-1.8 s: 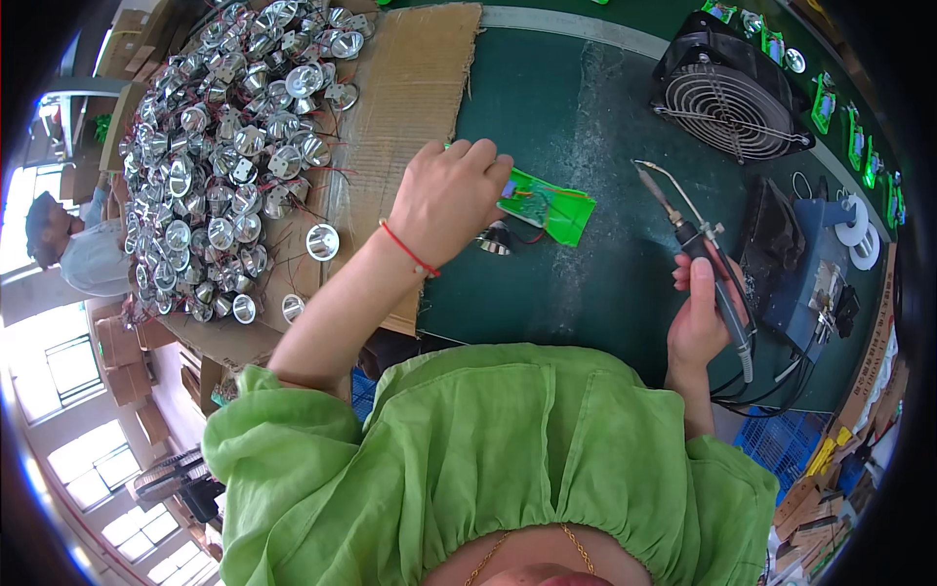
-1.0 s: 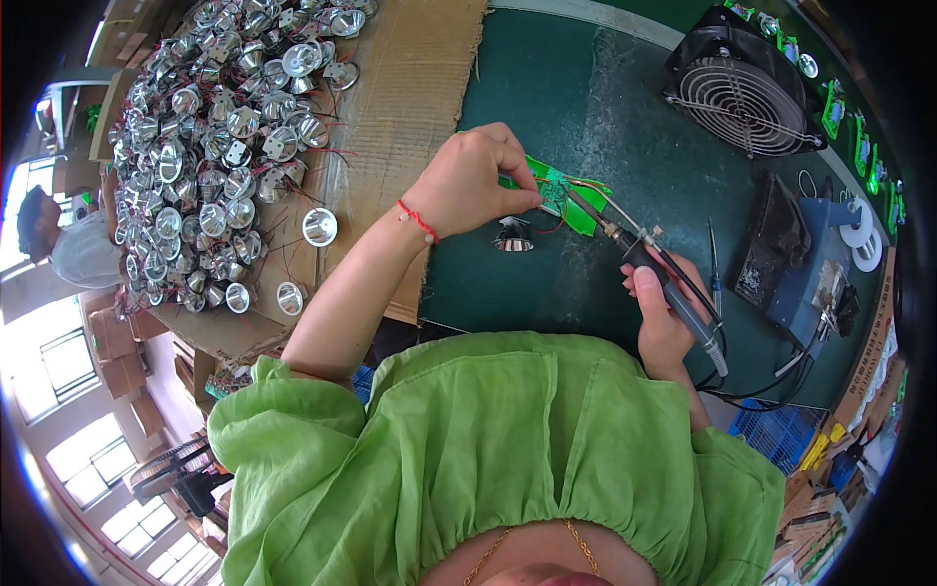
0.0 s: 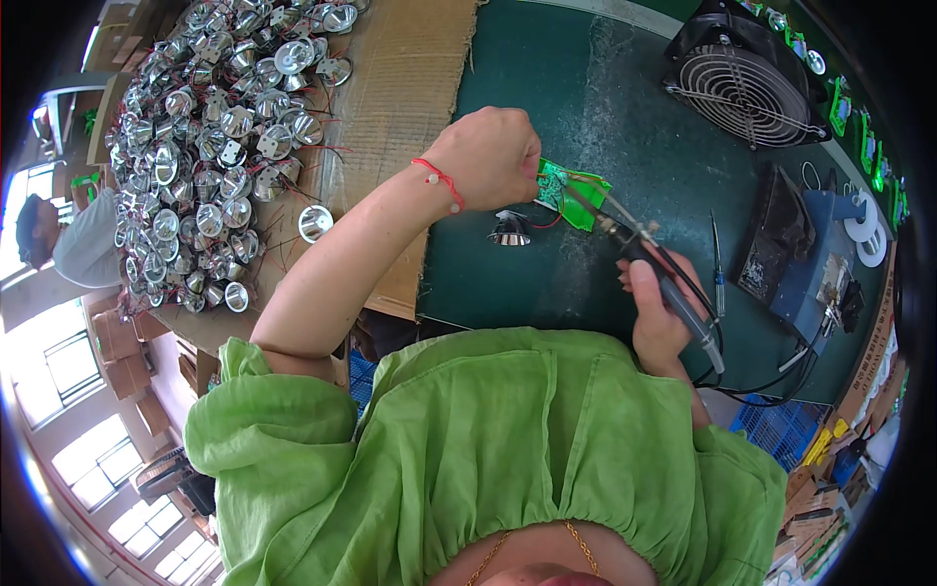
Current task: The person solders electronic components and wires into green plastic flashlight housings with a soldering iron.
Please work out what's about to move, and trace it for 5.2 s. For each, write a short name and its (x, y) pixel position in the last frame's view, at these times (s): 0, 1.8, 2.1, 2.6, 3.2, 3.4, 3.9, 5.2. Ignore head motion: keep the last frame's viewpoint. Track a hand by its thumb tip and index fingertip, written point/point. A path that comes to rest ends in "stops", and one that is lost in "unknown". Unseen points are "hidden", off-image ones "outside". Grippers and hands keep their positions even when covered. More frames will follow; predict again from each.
soldering iron with solder feed tube: (644, 261) (677, 234) (687, 230) (676, 255) (610, 260) (613, 253) (631, 251) (608, 235)
green flashlight housing with battery: hidden outside (520, 146) stops
silver reflector cup with wires: hidden hidden hidden (345, 172) (399, 201) (418, 212) (465, 240) (470, 232)
right hand: (630, 267)/(641, 246) (671, 235)/(679, 220) (686, 228)/(686, 213) (668, 251)/(671, 230) (594, 263)/(608, 242) (595, 256)/(608, 236) (617, 251)/(631, 227) (593, 233)/(601, 212)

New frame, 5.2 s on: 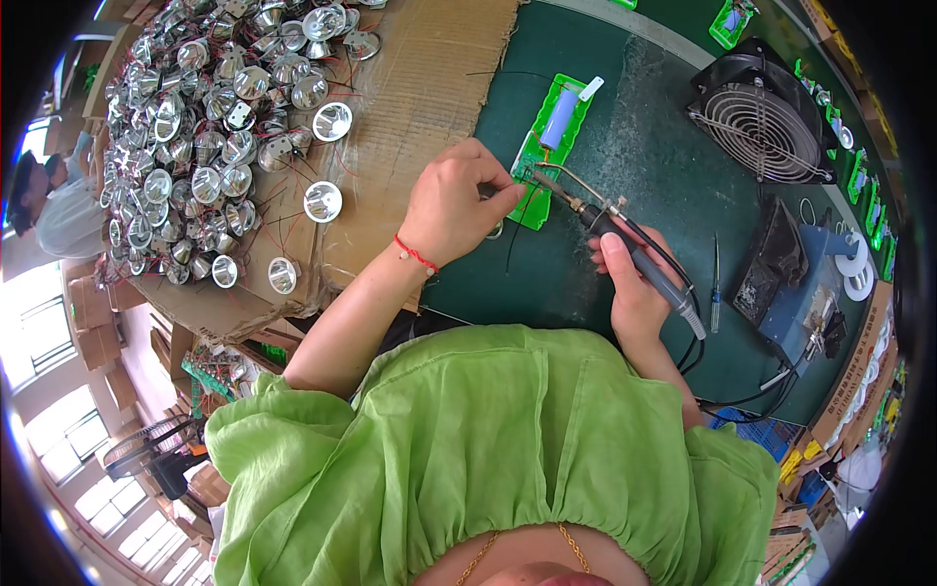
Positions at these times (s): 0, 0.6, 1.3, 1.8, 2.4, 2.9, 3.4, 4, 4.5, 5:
soldering iron with solder feed tube: (621, 245) (660, 250) (675, 257) (676, 257) (672, 256) (672, 256) (723, 265) (647, 275) (634, 273) (680, 262)
green flashlight housing with battery: (549, 149) (549, 149) (549, 149) (549, 149) (549, 149) (549, 149) (537, 173) (540, 190) stops
silver reflector cup with wires: (493, 227) (495, 229) (486, 216) (486, 216) (486, 216) (486, 216) (552, 236) (582, 244) stops
left hand: (518, 193)/(506, 190) (517, 192)/(504, 187) (592, 66)/(589, 60) (565, 70)/(563, 60) (558, 81)/(526, 77) (534, 74)/(549, 55) (489, 204)/(518, 158) (533, 204)/(537, 194) (526, 195)/(528, 188) (524, 196)/(525, 189)
right hand: (607, 241)/(616, 222) (655, 249)/(658, 229) (667, 254)/(672, 239) (666, 253)/(670, 237) (661, 253)/(669, 237) (662, 252)/(669, 237) (722, 270)/(727, 251) (636, 284)/(649, 260) (621, 275)/(631, 255) (676, 269)/(687, 247)

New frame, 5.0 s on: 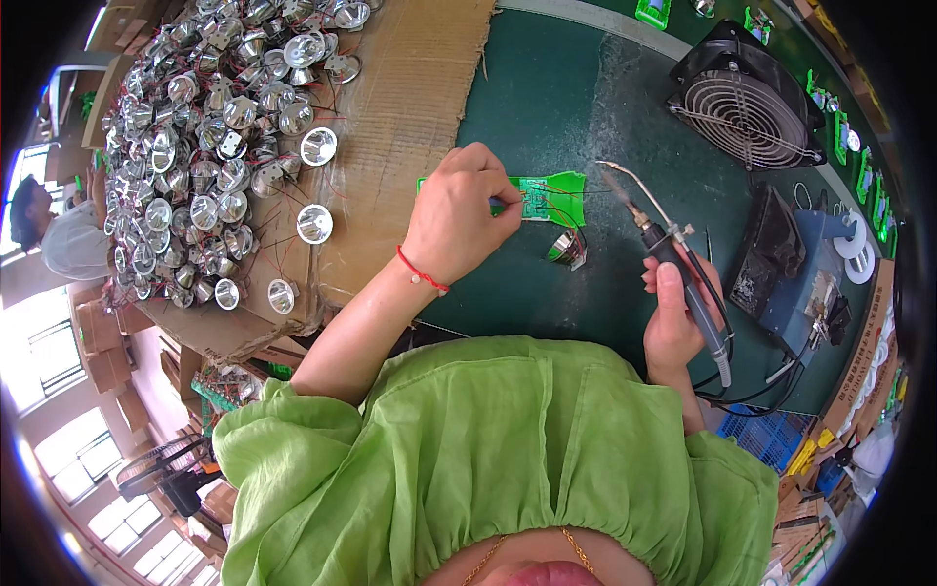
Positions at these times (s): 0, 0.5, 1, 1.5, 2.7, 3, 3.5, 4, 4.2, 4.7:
soldering iron with solder feed tube: (671, 261) (693, 244) (674, 239) (670, 243) (704, 228) (700, 214) (699, 215) (693, 214) (693, 225) (684, 215)
green flashlight housing with battery: (524, 199) (521, 193) outside outside stops
silver reflector cup with wires: (568, 251) (575, 244) outside outside stops
green flashlight housing with battery: hidden outside outside outside (492, 149) stops
left hand: (510, 205)/(510, 198) (496, 217)/(506, 173) (529, 5)/outside (470, 6)/outside (425, 329)/(403, 296) (448, 306)/(425, 271) (445, 308)/(423, 274) (439, 307)/(417, 276) (438, 306)/(415, 276) (433, 304)/(408, 275)
right hand: (666, 269)/(678, 245) (688, 243)/(694, 227) (668, 237)/(675, 225) (660, 245)/(671, 230) (691, 206)/(684, 196) (690, 202)/(684, 190) (692, 204)/(685, 193) (684, 207)/(679, 194) (684, 220)/(677, 210) (679, 221)/(666, 219)

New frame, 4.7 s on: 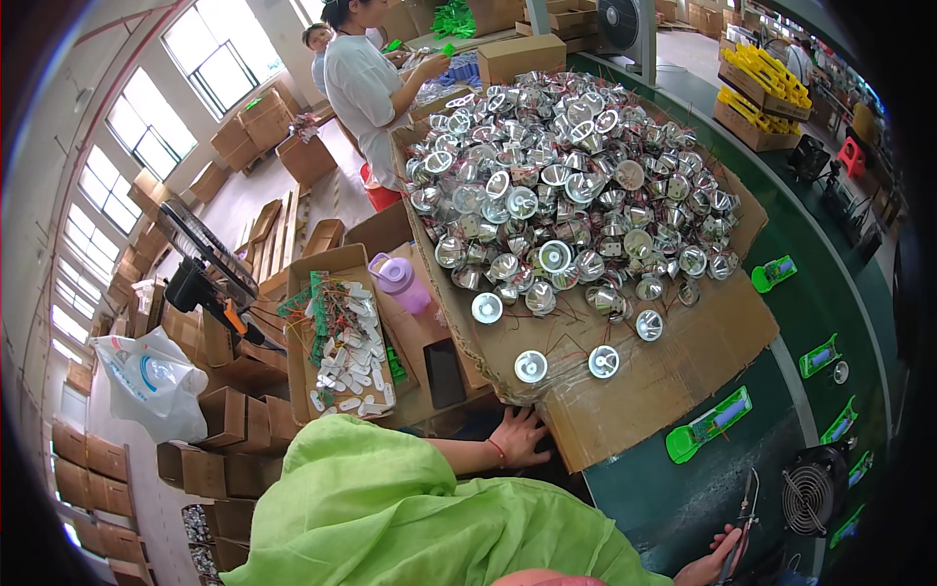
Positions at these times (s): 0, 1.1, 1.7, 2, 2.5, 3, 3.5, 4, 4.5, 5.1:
left hand: (548, 457)/(553, 425) (547, 454)/(551, 421) (548, 453)/(552, 420) (550, 452)/(553, 420) (551, 450)/(555, 418) (564, 450)/(575, 411) (585, 447)/(597, 407) (569, 448)/(594, 415) (558, 442)/(590, 414) (475, 296)/(482, 268)

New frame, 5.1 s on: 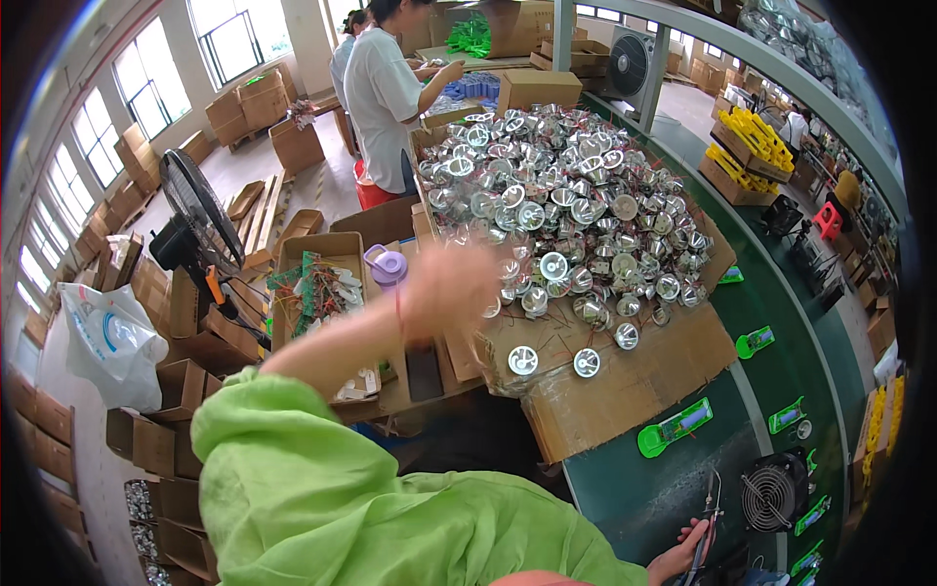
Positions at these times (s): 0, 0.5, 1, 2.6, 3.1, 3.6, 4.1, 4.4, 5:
soldering iron with solder feed tube: (709, 524) (708, 526) (711, 512) (718, 519) (691, 506) (701, 502) (655, 480) (667, 464) (660, 459)
left hand: (489, 286)/(500, 262) (502, 172)/(487, 147) (503, 182)/(492, 165) (690, 356)/(682, 348) (711, 454)/(703, 456) (716, 437)/(707, 440) (706, 425)/(698, 432) (711, 440)/(701, 447) (709, 435)/(700, 443)
right hand: (709, 521)/(706, 517) (708, 520)/(696, 518) (710, 521)/(705, 516) (721, 508)/(733, 499) (691, 489)/(721, 472) (697, 496)/(720, 469) (644, 475)/(693, 458) (651, 461)/(700, 452) (645, 452)/(690, 438)

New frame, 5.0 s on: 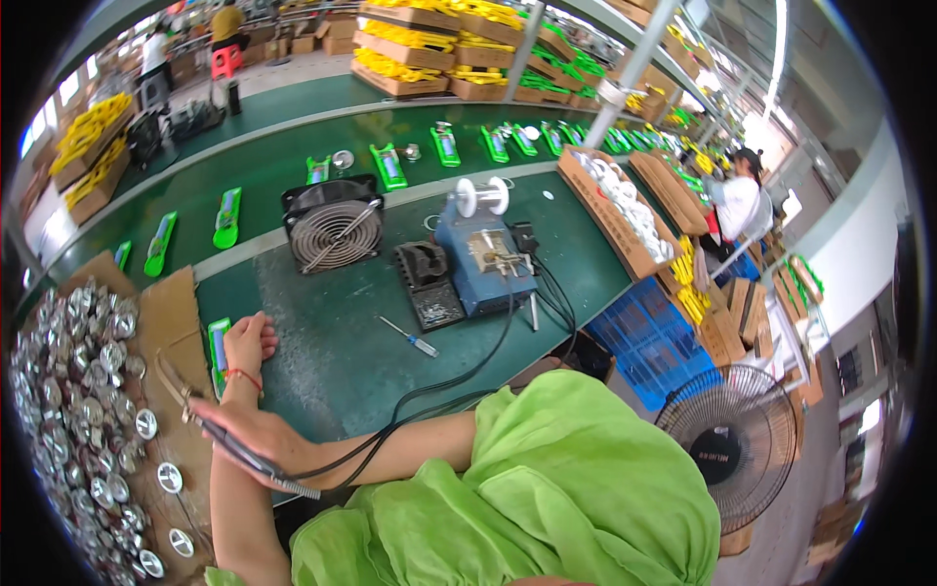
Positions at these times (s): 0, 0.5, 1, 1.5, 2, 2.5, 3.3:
soldering iron with solder feed tube: (227, 439) (225, 468) (424, 330) (412, 357) (368, 360) (340, 390) (343, 399)
green flashlight housing with battery: (220, 356) (220, 356) (221, 377) (263, 377) stops
silver reflector cup with wires: (145, 423) (145, 423) (145, 423) (145, 423) (246, 470) hidden hidden
left hand: (262, 312)/(270, 322) (263, 322)/(272, 327) (265, 424)/(238, 398) (210, 446)/(196, 417) (231, 429)/(226, 425) (258, 416)/(254, 416) (273, 412)/(268, 417)
right hand: (225, 453)/(197, 410) (228, 474)/(194, 433) (422, 326)/(411, 312) (404, 360)/(400, 349) (366, 372)/(362, 364) (331, 398)/(326, 385) (334, 406)/(331, 390)

